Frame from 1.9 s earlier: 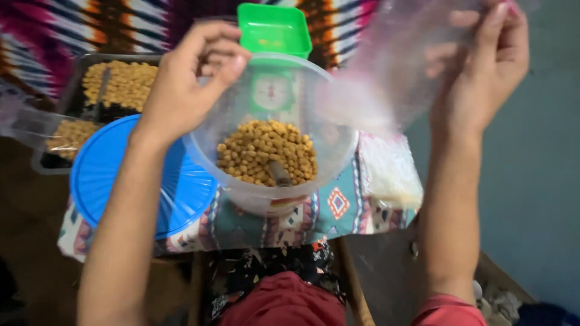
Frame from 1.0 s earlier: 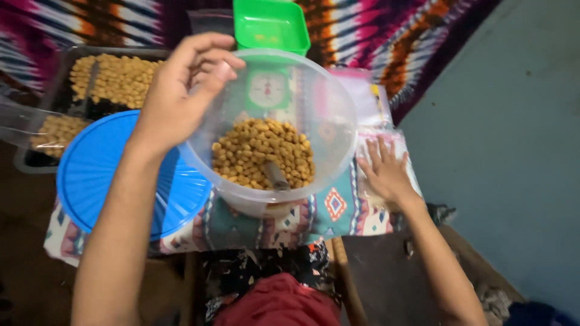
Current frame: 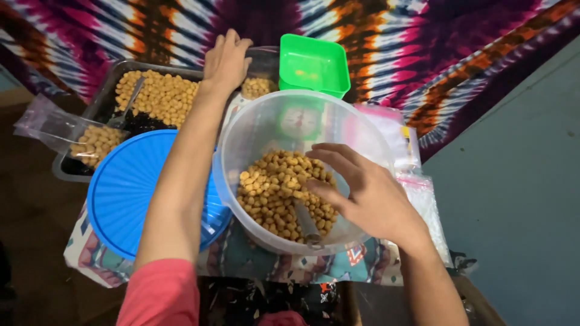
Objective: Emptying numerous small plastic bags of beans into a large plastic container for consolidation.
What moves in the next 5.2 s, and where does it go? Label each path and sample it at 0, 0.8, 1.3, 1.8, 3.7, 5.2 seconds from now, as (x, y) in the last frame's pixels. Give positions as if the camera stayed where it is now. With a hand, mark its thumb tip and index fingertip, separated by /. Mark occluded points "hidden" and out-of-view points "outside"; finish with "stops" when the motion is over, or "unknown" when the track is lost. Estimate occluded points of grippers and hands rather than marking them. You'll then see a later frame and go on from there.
clear zip bag with pink seal: (259, 72) (237, 109) (355, 270) (328, 229) hidden (354, 198)
left hand: (250, 57)/(250, 47) (226, 5)/(224, 6) (339, 127)/(335, 123) (326, 136)/(321, 131) (189, 82)/(249, 65) (321, 128)/(313, 94)
right hand: (308, 183)/(307, 155) (325, 175)/(328, 136) (368, 142)/(352, 142) (332, 151)/(330, 159) (356, 38)/(345, 9) (364, 136)/(362, 132)

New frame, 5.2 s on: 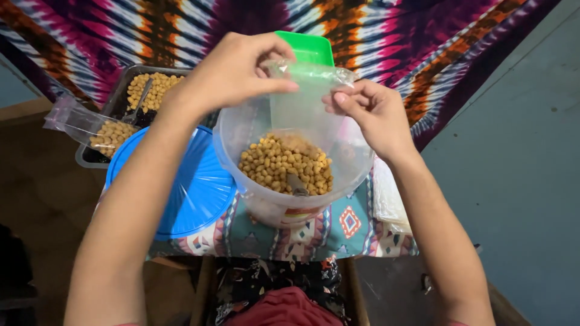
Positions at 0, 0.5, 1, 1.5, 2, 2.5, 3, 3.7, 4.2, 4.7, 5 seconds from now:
clear zip bag with pink seal: (304, 107) (297, 121) (296, 125) (322, 74) (317, 101) (318, 76) (429, 156) (403, 189) (412, 188) stops
left hand: (298, 91)/(290, 64) (296, 78)/(296, 82) (299, 84)/(306, 77) (271, 77)/(264, 66) (322, 82)/(321, 67) (287, 72)/(283, 64) (191, 109)/(198, 81) (187, 196)/(183, 155) (196, 192)/(180, 153) (106, 199)/(78, 206) (117, 202)/(102, 197)
right hand: (336, 98)/(335, 96) (340, 90)/(340, 82) (330, 100)/(333, 89) (371, 84)/(369, 84) (329, 88)/(325, 86) (357, 66)/(344, 68) (452, 131)/(447, 139) (382, 174)/(402, 159) (394, 156)/(383, 132) (369, 151)/(379, 128) (354, 160)/(384, 120)

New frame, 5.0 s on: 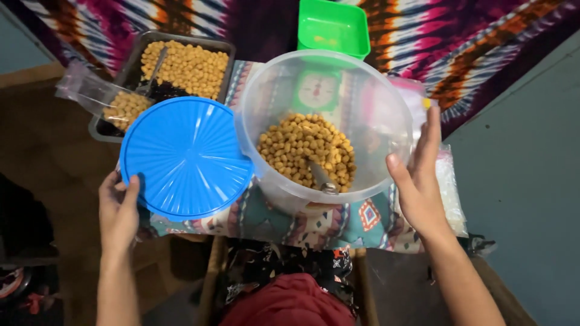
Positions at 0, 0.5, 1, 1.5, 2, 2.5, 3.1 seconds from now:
round blue plastic lid: (187, 158) (160, 157) (304, 34) (326, 120) stops
left hand: (133, 180)/(117, 172) (95, 185)/(94, 171) (216, 127)/(218, 106) (275, 195)/(293, 172) (85, 145)/(84, 145) (114, 129)/(112, 126) (111, 128)/(112, 117)
right hand: (394, 156)/(432, 111) (333, 155)/(357, 90) (411, 143)/(493, 10) (395, 174)/(387, 157) (430, 146)/(415, 132) (397, 141)/(375, 137) (402, 135)/(376, 129)

